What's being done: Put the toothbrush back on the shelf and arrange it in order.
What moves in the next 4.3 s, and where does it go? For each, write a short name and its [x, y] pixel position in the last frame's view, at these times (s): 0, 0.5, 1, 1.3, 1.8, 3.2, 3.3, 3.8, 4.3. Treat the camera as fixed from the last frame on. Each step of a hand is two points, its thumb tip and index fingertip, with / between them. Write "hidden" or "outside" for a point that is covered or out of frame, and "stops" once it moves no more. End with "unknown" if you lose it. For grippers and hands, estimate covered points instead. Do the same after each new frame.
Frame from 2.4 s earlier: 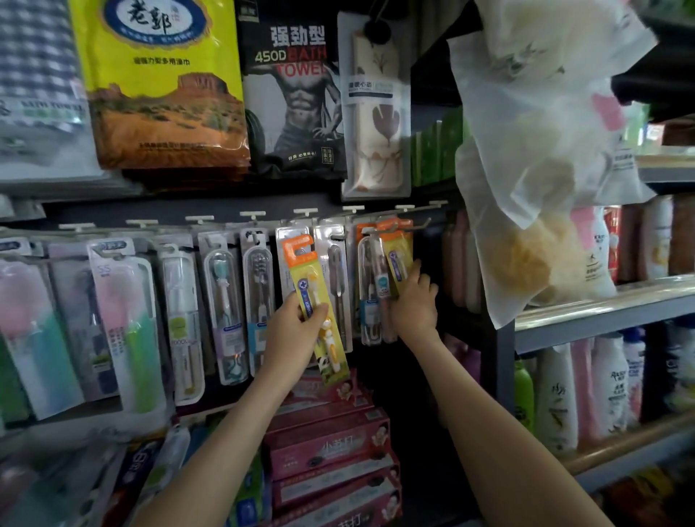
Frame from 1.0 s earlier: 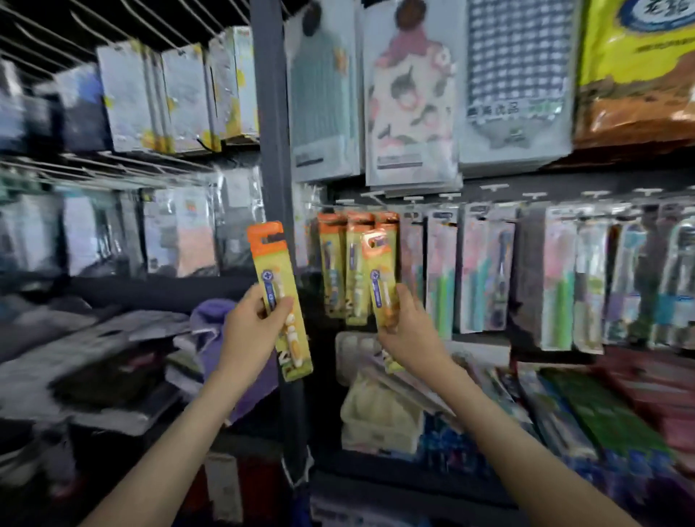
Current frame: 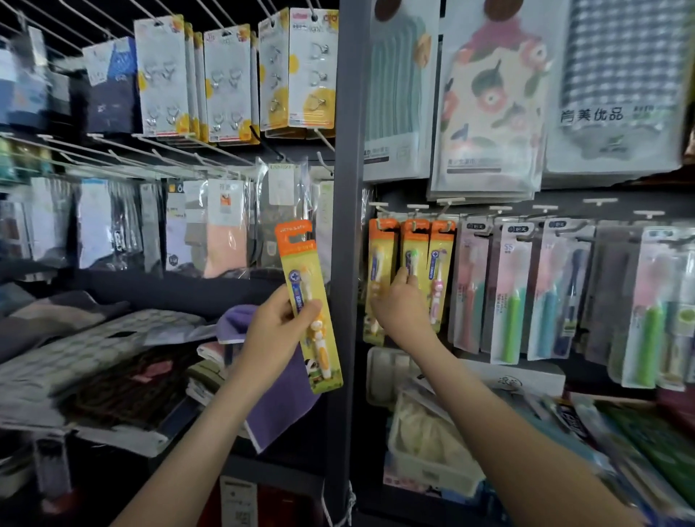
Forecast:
yellow pack with orange children's toothbrush: [309, 306] [424, 316] [446, 283] stops
pink toothbrush pack: [469, 285] [469, 285] [469, 285] [469, 285] [477, 278] [537, 413] [545, 429] [517, 412] [517, 412]
left hand: [316, 300]/[321, 297] [413, 284]/[397, 289] [377, 288]/[375, 275] [373, 287]/[375, 275] [375, 283]/[374, 275] [432, 357]/[429, 346] [448, 379]/[448, 362] [472, 374]/[470, 346] [416, 309]/[418, 291]
right hand: [380, 290]/[407, 265] [424, 300]/[420, 286] [448, 279]/[453, 269] [441, 276]/[447, 279] [471, 300]/[490, 276] [517, 398]/[501, 361] [521, 409]/[500, 379] [522, 337]/[540, 328] [473, 317]/[485, 283]

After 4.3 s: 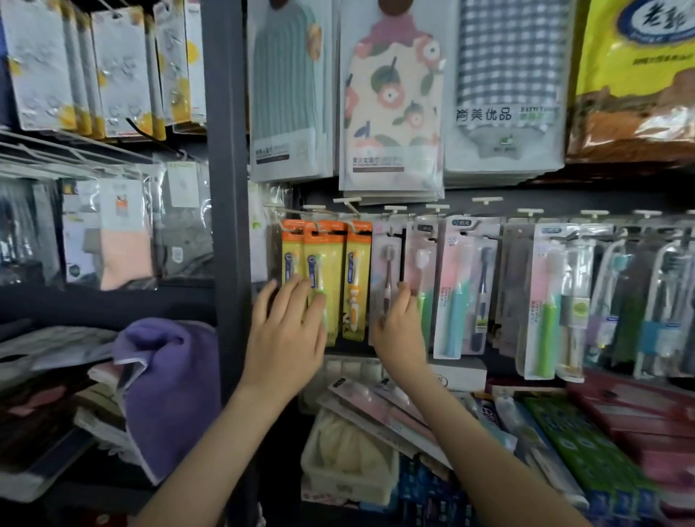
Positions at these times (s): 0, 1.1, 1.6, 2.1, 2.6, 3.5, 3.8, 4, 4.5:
pale pack with grey toothbrush: [386, 280] [381, 282] [390, 283] [393, 294] [402, 396] [466, 416] stops
pink pack with green toothbrush: [421, 280] [421, 280] [421, 280] [421, 280] [421, 280] [421, 280] [437, 288] [433, 288] [421, 309]
left hand: [314, 316]/[318, 296] [291, 298]/[287, 294] [291, 301]/[288, 297] [291, 304]/[285, 302] [330, 355]/[328, 352] [415, 322]/[399, 298] [435, 300]/[399, 283] [425, 298]/[402, 292] [408, 310]/[385, 303]
right hand: [386, 319]/[398, 284] [367, 303]/[397, 285] [383, 307]/[410, 285] [396, 318]/[415, 288] [394, 408]/[415, 390] [467, 323]/[486, 304] [444, 302]/[484, 278] [453, 300]/[473, 283] [468, 300]/[472, 275]

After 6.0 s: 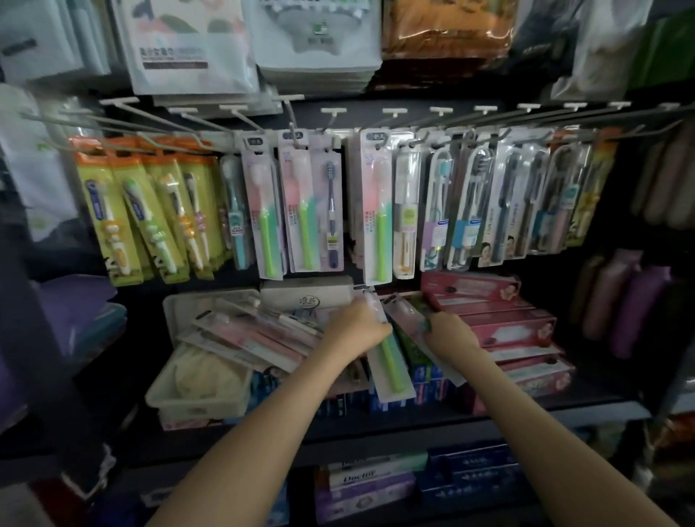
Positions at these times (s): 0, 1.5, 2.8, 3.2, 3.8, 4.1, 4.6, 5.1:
pink pack with green toothbrush: [264, 206] [257, 201] [367, 337] hidden hidden hidden hidden hidden
left hand: [386, 323]/[372, 324] [168, 257]/[166, 231] [278, 317]/[277, 298] [261, 299]/[255, 275] [144, 255]/[138, 224] [154, 260]/[152, 231] [183, 262]/[180, 237] [193, 263]/[191, 241]
right hand: [430, 329]/[434, 332] [257, 224]/[292, 189] [358, 330]/[365, 314] [330, 299]/[330, 293] [254, 229]/[277, 207] [268, 227]/[288, 202] [257, 227]/[275, 220] [260, 227]/[286, 209]

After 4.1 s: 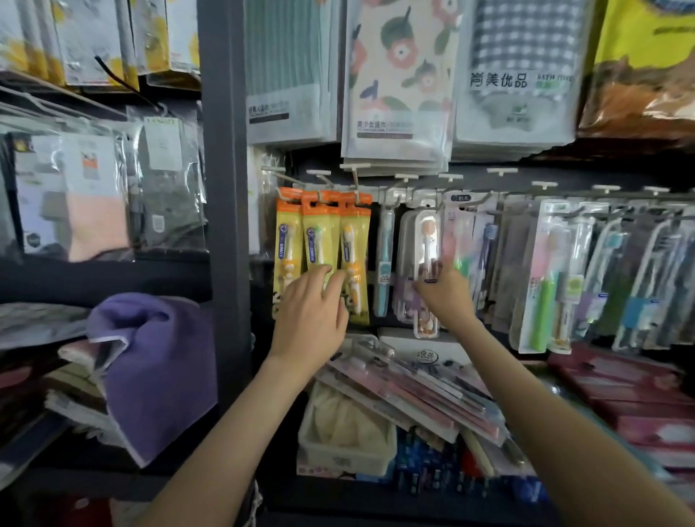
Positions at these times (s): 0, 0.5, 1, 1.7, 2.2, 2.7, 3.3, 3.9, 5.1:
pink pack with green toothbrush: [460, 255] [460, 255] [460, 255] [461, 260] [463, 282] [439, 346] [436, 366] [436, 336] [481, 407]
pale pack with dark blue toothbrush: [484, 264] [484, 264] [484, 264] [484, 264] [484, 264] [481, 265] [478, 264] [492, 290] hidden
left hand: [336, 304]/[338, 277] [358, 309]/[356, 284] [366, 311]/[362, 289] [388, 321]/[382, 299] [436, 317]/[421, 303] [448, 358]/[445, 346] [446, 373]/[445, 360] [453, 340]/[446, 328] [473, 342]/[460, 328]
right hand: [420, 281]/[439, 258] [414, 281]/[432, 275] [413, 279]/[434, 264] [461, 277]/[473, 244] [469, 293]/[467, 264] [476, 294]/[498, 282] [465, 285]/[495, 258] [478, 308]/[499, 281] [489, 361]/[491, 357]

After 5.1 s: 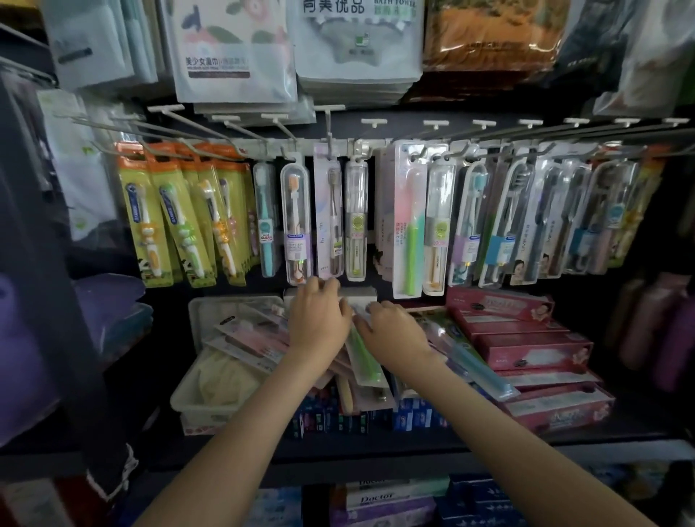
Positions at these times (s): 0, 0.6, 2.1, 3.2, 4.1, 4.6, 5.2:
pale pack with grey toothbrush: [330, 217] [329, 211] [406, 359] stops
pink pack with green toothbrush: [409, 221] [409, 221] [409, 218] [421, 306] [433, 346] stops
clear toothbrush case with green label: hidden hidden hidden [410, 219] [409, 226] [417, 227] [457, 224]
left hand: [340, 292]/[333, 280] [248, 262]/[255, 218] [360, 299]/[354, 264] [372, 287]/[367, 260] [369, 290]/[361, 259] [340, 262]/[333, 226] [397, 262]/[393, 228]
right hand: [356, 308]/[366, 305] [313, 230]/[335, 222] [394, 267]/[425, 256] [415, 324]/[405, 289] [402, 243]/[425, 231] [410, 234]/[424, 199] [445, 226]/[465, 179]

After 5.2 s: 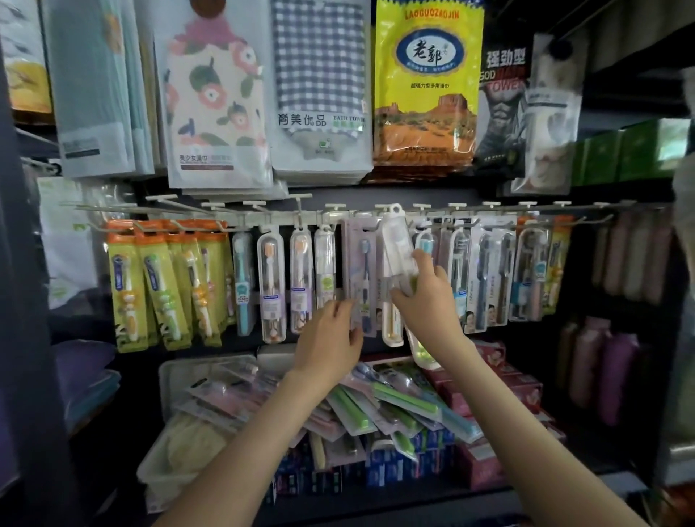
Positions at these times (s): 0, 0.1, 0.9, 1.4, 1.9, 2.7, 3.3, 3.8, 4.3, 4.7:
clear toothbrush case with green label: [406, 286] [394, 295] [346, 297] [346, 292] [338, 295] [366, 298] [348, 294] [328, 289] [328, 275] [328, 275]
clear toothbrush case with green label: [392, 268] [392, 268] [392, 268] [392, 268] [392, 268] [392, 268] [392, 268] [392, 268] [393, 280] [411, 285]
left hand: [360, 319]/[356, 289] [353, 321]/[349, 292] [309, 309]/[299, 277] [319, 313]/[311, 276] [315, 297]/[328, 293] [356, 267]/[365, 282] [340, 266]/[347, 277] [288, 291]/[285, 281] [335, 300]/[326, 276] [359, 300]/[349, 271]
right hand: [398, 287]/[411, 249] [388, 293]/[398, 254] [328, 285]/[353, 235] [326, 284]/[351, 235] [316, 283]/[345, 235] [346, 278]/[356, 231] [336, 273]/[344, 236] [323, 286]/[339, 243] [386, 287]/[408, 262] [398, 296]/[419, 247]

